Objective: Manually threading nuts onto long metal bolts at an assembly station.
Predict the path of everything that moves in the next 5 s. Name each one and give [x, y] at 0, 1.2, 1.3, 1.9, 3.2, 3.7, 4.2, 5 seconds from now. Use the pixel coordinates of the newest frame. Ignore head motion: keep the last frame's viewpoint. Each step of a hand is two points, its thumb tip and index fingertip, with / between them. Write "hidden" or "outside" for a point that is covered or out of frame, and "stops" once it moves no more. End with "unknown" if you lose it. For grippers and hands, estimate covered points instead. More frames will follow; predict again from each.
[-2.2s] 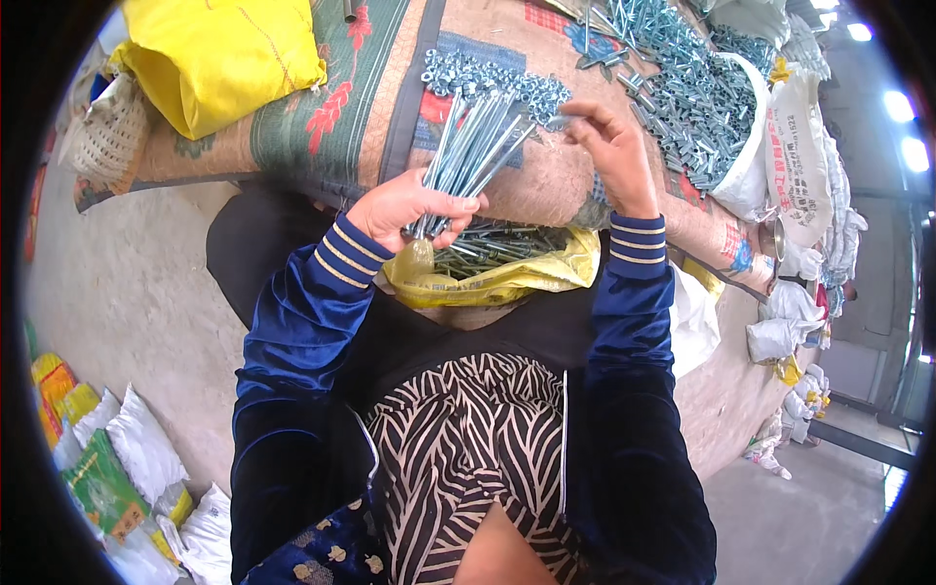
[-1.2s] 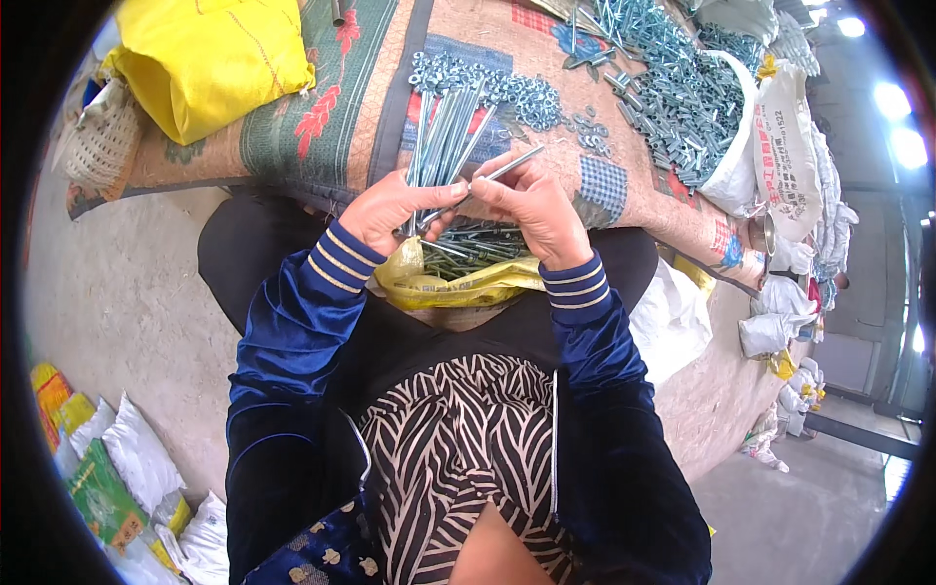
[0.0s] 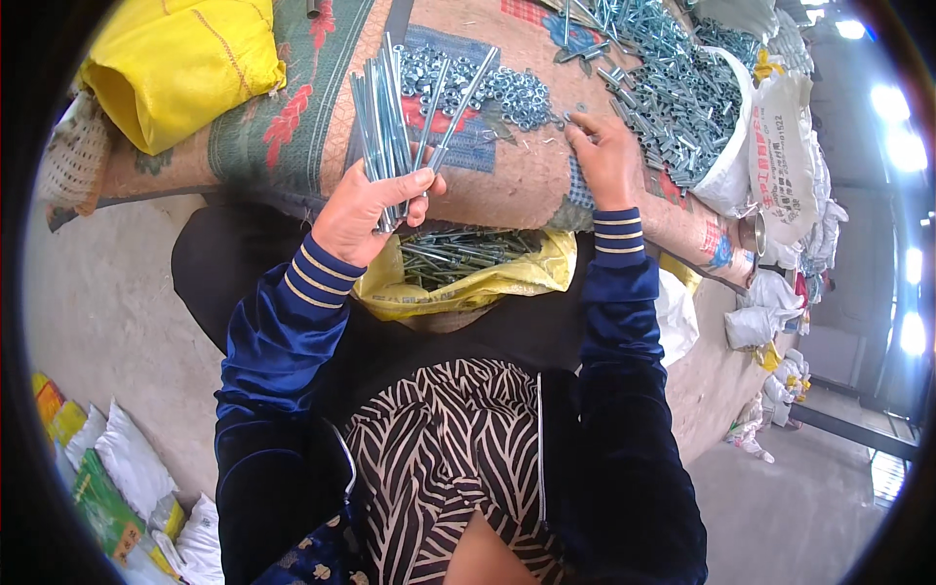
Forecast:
bundle of long metal bolts: [385, 132] [407, 146] [407, 145] [367, 133] [407, 141] [398, 125] [397, 134] [404, 131]
long metal bolt: [462, 108] [485, 157] [485, 157] [449, 125] [472, 170] [484, 145] [477, 147] [491, 146]
metal sleeve: [439, 156] [447, 192] [448, 192] [422, 161] [443, 190] [444, 171] [435, 175] [446, 176]
small metal nut: hidden hidden hidden [509, 75] [521, 138] [503, 133] [456, 159] [461, 163]
left hand: [427, 173]/[430, 163] [433, 206]/[436, 192] [433, 206]/[436, 192] [409, 182]/[400, 154] [429, 208]/[427, 192] [425, 190]/[424, 175] [423, 192]/[427, 176] [432, 194]/[432, 177]
right hand: [568, 133]/[572, 119] [550, 115]/[543, 101] [548, 117]/[541, 101] [495, 97]/[502, 90] [514, 143]/[514, 134] [500, 125]/[490, 136] [489, 121]/[490, 142] [467, 156]/[459, 146]

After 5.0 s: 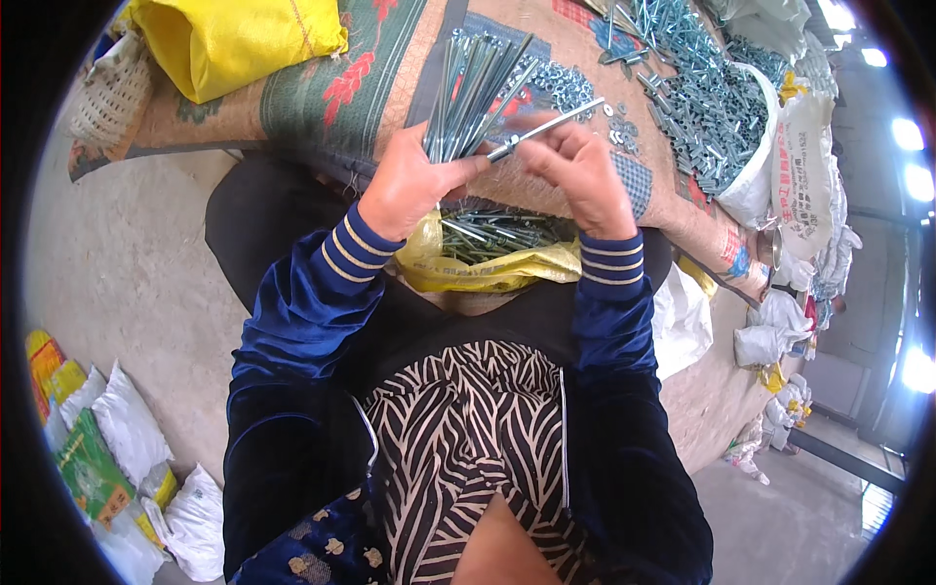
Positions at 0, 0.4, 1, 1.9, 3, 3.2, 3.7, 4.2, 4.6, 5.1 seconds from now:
bundle of long metal bolts: [464, 105] [457, 122] [456, 112] [470, 133] [440, 113] [442, 113] [452, 118] [429, 107] [452, 112] [455, 124]
long metal bolt: hidden [502, 130] [509, 123] [532, 153] [506, 131] [505, 125] [514, 139] [504, 115] [518, 138] [534, 145]
metal sleeve: hidden hidden [623, 61] [564, 134] [458, 171] [457, 173] [460, 182] [453, 166] [462, 179] [492, 166]
small metal nut: hidden hidden hidden hidden hidden hidden hidden [551, 80] [562, 111] [545, 141]
left hand: [485, 167]/[485, 152] [478, 169]/[472, 167] [481, 156]/[478, 161] [494, 178]/[489, 178] [472, 150]/[471, 146] [472, 148]/[472, 146] [483, 159]/[482, 160] [469, 146]/[466, 144] [484, 157]/[481, 156] [478, 153]/[479, 162]
right hand: [522, 136]/[512, 127] [604, 127]/[603, 117] [622, 73]/[623, 66] [579, 127]/[578, 119] [588, 103]/[595, 106] [596, 104]/[603, 106] [564, 117]/[563, 100] [546, 84]/[551, 72] [568, 106]/[567, 102] [546, 134]/[549, 129]

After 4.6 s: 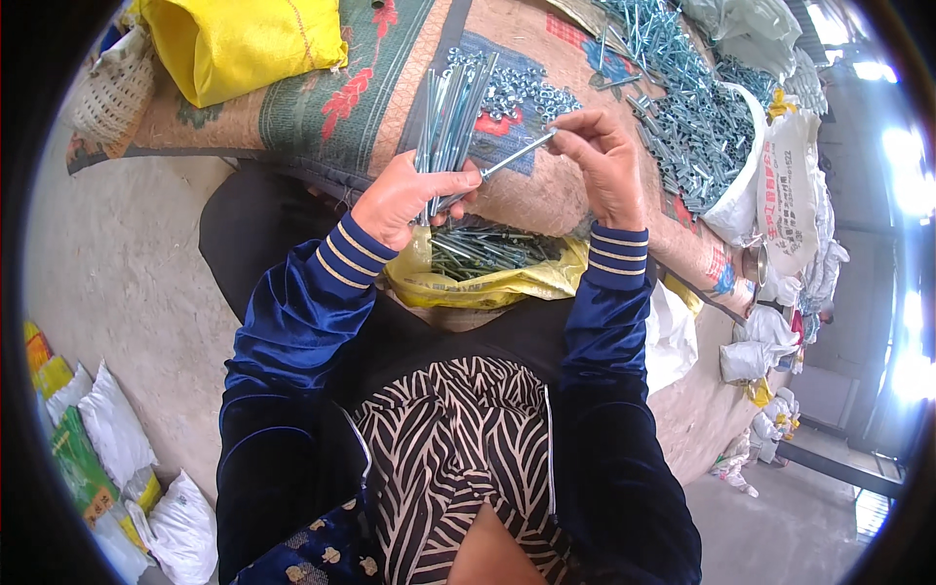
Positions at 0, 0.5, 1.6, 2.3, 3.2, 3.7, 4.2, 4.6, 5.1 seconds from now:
bundle of long metal bolts: [448, 132] [450, 143] [442, 128] [444, 125] [453, 132] [457, 132] [474, 154] [449, 163] [453, 160]
long metal bolt: [510, 159] [526, 167] [540, 151] [548, 150] [533, 151] [535, 154] [549, 183] [601, 49] hidden
metal sleeve: [455, 197] [484, 186] [495, 166] [500, 166] [485, 170] [487, 171] hidden hidden hidden
small metal nut: [554, 133] [537, 162] [533, 151] [539, 153] [510, 158] [509, 161] hidden hidden hidden
left hand: [477, 177]/[474, 175] [471, 173]/[472, 182] [478, 187]/[474, 181] [479, 179]/[482, 175] [476, 183]/[475, 172] [476, 184]/[478, 173] [481, 195]/[475, 186] [469, 195]/[466, 194] [478, 198]/[475, 198]
right hand: [560, 129]/[560, 124] [538, 156]/[541, 151] [556, 129]/[549, 140] [570, 125]/[555, 138] [537, 137]/[534, 132] [528, 154]/[524, 137] [534, 209]/[538, 200] [606, 49]/[608, 41] [604, 78]/[604, 74]

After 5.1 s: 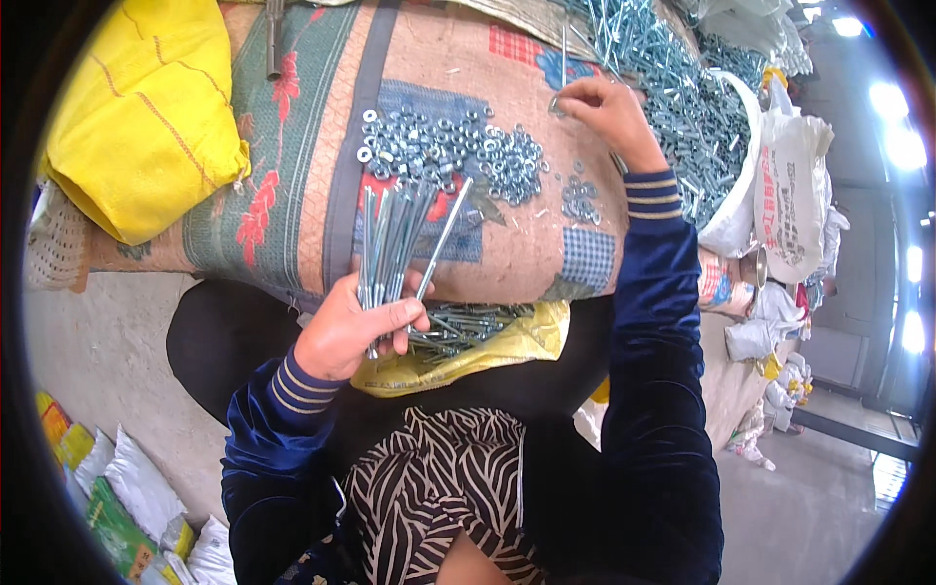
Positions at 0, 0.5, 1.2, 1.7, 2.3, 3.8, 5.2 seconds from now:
bundle of long metal bolts: [389, 257] [396, 251] [417, 273] [389, 252] [362, 242] [389, 243] [386, 241]
long metal bolt: [443, 241] [453, 239] [489, 272] [478, 254] [451, 219] [477, 248] [474, 247]
metal sleeve: hidden hidden [551, 215] [438, 285] [417, 264] [437, 277] [425, 282]
small metal nut: hidden hidden hidden hidden hidden [550, 174] [491, 230]
left hand: [420, 305]/[423, 292] [425, 298]/[433, 282] [436, 330]/[439, 308] [419, 303]/[426, 284] [404, 281]/[408, 263] [422, 295]/[427, 283] [423, 298]/[422, 277]
right hand: [570, 99]/[570, 91] [617, 150]/[621, 145] [568, 214]/[561, 197] [469, 272]/[463, 249] [557, 161]/[560, 150] [555, 186]/[557, 177] [478, 237]/[480, 234]

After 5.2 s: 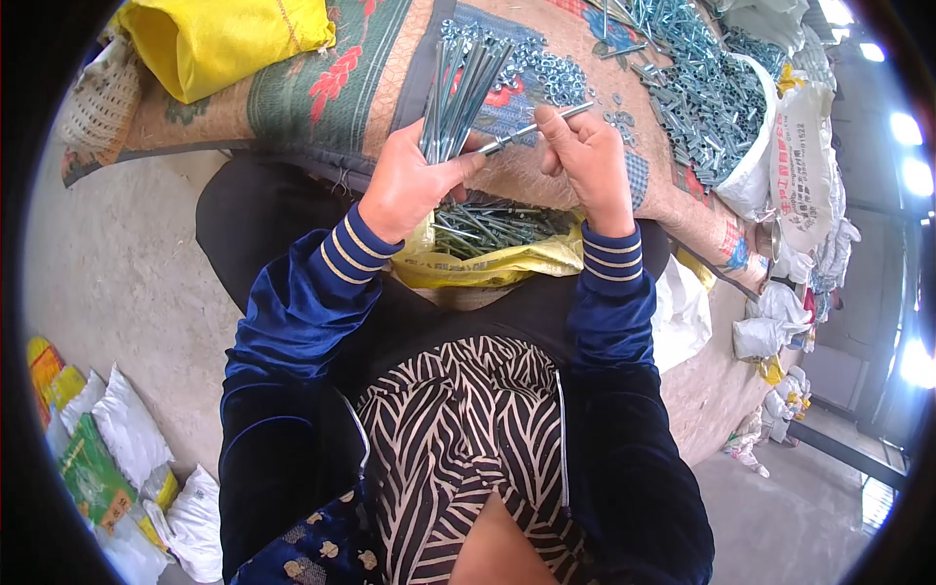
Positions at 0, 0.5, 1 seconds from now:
small metal nut: [546, 123] [512, 135] [513, 137]
right hand: [536, 123]/[533, 130] [533, 122]/[535, 119] [540, 113]/[540, 104]

